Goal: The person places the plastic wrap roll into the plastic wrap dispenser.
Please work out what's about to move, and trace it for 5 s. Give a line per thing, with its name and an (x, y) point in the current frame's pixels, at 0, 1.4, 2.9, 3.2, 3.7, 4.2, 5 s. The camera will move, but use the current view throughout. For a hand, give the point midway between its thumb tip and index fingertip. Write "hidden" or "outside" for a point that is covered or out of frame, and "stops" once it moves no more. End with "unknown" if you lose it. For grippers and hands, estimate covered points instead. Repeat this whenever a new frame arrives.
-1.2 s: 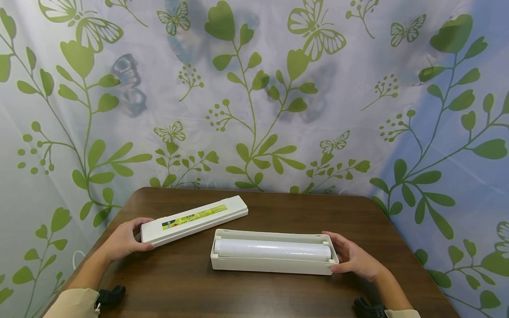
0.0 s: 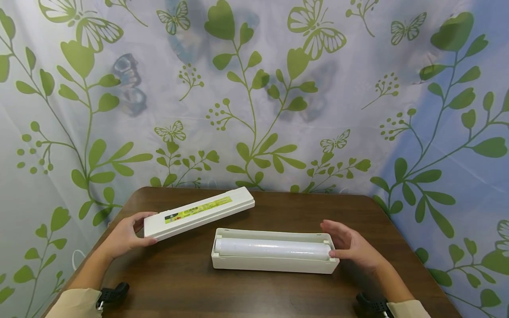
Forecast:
white dispenser lid with yellow-green label: (200, 212) (224, 214) (244, 225) (245, 225) (247, 227) (252, 226) (266, 232)
left hand: (160, 228) (179, 225) (193, 228) (195, 228) (198, 228) (202, 226) (216, 231)
right hand: (332, 238) (315, 221) (303, 224) (303, 224) (306, 226) (310, 227) (323, 232)

